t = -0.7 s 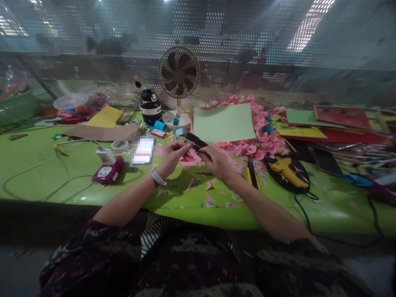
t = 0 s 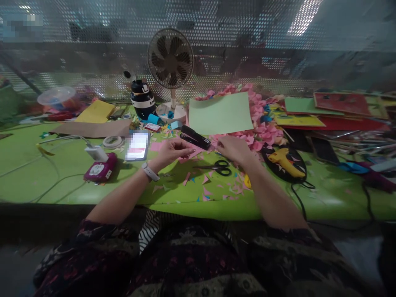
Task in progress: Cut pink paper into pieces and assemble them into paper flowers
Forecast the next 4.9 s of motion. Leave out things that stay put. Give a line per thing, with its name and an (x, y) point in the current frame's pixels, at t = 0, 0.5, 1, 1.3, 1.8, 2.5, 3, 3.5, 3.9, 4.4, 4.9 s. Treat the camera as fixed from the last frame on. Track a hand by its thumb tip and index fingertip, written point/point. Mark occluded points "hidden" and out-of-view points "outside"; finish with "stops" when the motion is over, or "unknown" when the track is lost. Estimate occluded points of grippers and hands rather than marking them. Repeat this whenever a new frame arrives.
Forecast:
pink paper flower: (192, 152) (193, 156) (189, 152) (180, 151) (187, 138) (195, 141) (191, 142) stops
dark blue pen: (219, 153) hidden hidden hidden hidden hidden hidden hidden (224, 159) stops
left hand: (195, 152)/(192, 153) (195, 159)/(192, 159) (185, 158)/(183, 156) (173, 156)/(170, 153) (180, 145)/(181, 145) (190, 146)/(188, 146) stops
right hand: (215, 148)/(217, 149) (197, 159)/(194, 158) (199, 159)/(200, 162) (201, 161)/(201, 167) (206, 145)/(201, 144) (198, 144)/(199, 145) (195, 142)/(198, 144) (205, 133)/(205, 137) (277, 154)/(281, 155) (280, 164)/(290, 156) (281, 151)/(283, 152)

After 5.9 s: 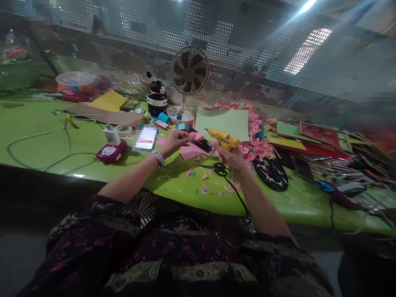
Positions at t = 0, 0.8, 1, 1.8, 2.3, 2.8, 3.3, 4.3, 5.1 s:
pink paper flower: (196, 136) (198, 140) (199, 142) (199, 142) (199, 142) (200, 143) (200, 142) (201, 142) (198, 140)
yellow hot glue gun: hidden (219, 148) (220, 148) (220, 148) (220, 149) (220, 148) (219, 148) (271, 169) (272, 177)

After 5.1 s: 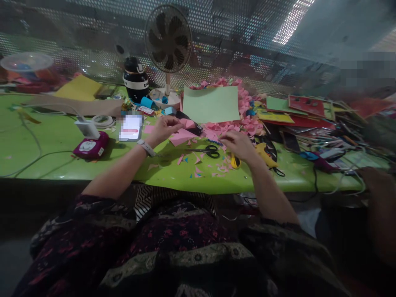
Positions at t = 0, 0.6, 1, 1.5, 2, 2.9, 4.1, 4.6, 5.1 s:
left hand: (185, 125)/(180, 129) (186, 125)/(180, 129) (184, 126)/(180, 129) (185, 127)/(180, 131) (185, 128)/(181, 130) (190, 130)/(189, 130) (192, 131)/(190, 131) stops
right hand: (221, 140)/(218, 142) (193, 147)/(190, 147) (194, 147)/(189, 146) (198, 141)/(193, 142) (195, 147)/(192, 147) (194, 129)/(196, 132) (202, 125)/(203, 125) (198, 127)/(200, 123) (196, 129)/(198, 122)

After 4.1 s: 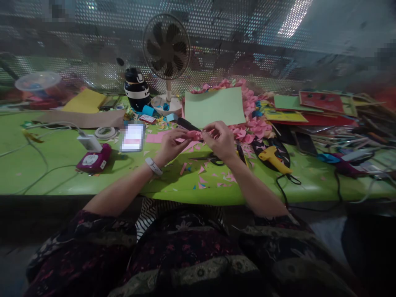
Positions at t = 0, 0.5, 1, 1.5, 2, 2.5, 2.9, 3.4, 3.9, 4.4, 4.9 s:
pink paper flower: (194, 135) (194, 135) (194, 137) (194, 130) (192, 129) (189, 132) (192, 129) (205, 68) hidden hidden hidden
pink paper strip: (190, 145) (190, 145) (190, 145) (190, 145) (190, 145) (190, 145) (190, 145) (190, 145) (190, 145) (180, 141) (182, 145)
left hand: (193, 139)/(191, 139) (193, 141)/(193, 140) (193, 142)/(194, 141) (189, 135)/(189, 134) (187, 135)/(189, 128) (188, 136)/(185, 140) (187, 133)/(184, 139) (186, 132)/(183, 141) (173, 121)/(172, 131) (172, 135)/(170, 132) (182, 148)/(177, 145)
right hand: (203, 132)/(204, 132) (199, 135)/(201, 130) (198, 136)/(199, 129) (202, 131)/(202, 130) (202, 132)/(198, 132) (197, 135)/(194, 134) (203, 133)/(199, 133) (206, 96)/(208, 91) (206, 127)/(205, 129) (191, 143)/(194, 145) (188, 148)/(191, 144)

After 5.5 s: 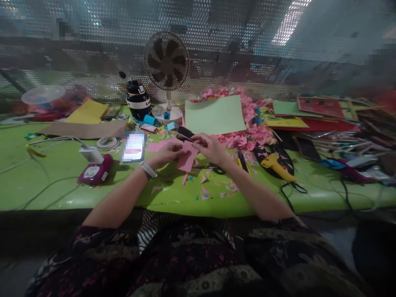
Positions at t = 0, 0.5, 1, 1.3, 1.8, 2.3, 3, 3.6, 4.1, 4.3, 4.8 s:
pink paper strip: (187, 156) (185, 146) (190, 143) (189, 142) (189, 141) (191, 144) (188, 142) (185, 144) (192, 138) (189, 142) (188, 144)
left hand: (192, 153)/(187, 154) (186, 143)/(182, 144) (185, 139)/(188, 142) (190, 147)/(190, 144) (191, 147)/(193, 144) (192, 149)/(193, 146) (192, 148)/(189, 151) (193, 152)/(191, 155) (187, 147)/(186, 150) (187, 143)/(184, 147) (188, 147)/(183, 149)
right hand: (193, 145)/(190, 141) (189, 155)/(184, 156) (190, 143)/(194, 145) (190, 144)/(194, 143) (191, 144)/(195, 144) (194, 139)/(196, 142) (190, 143)/(196, 150) (188, 146)/(195, 152) (195, 138)/(203, 146) (191, 142)/(199, 150) (197, 150)/(199, 153)

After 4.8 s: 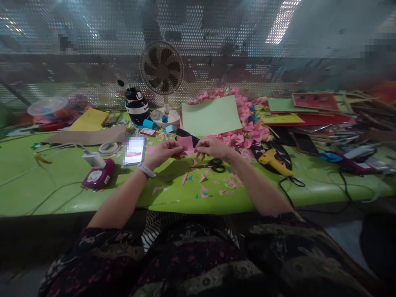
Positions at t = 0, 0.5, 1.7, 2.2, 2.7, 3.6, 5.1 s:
dark blue pen: hidden (220, 155) (211, 144) (209, 146) (209, 146) (205, 146) (217, 151)
left hand: (186, 148)/(182, 150) (184, 144)/(179, 147) (181, 140)/(176, 147) (182, 141)/(178, 146) (182, 141)/(178, 146) (184, 144)/(180, 149) (184, 143)/(179, 147)
right hand: (195, 150)/(197, 152) (231, 155)/(242, 155) (215, 148)/(208, 140) (215, 149)/(208, 141) (216, 149)/(208, 141) (210, 150)/(202, 144) (221, 158)/(213, 153)

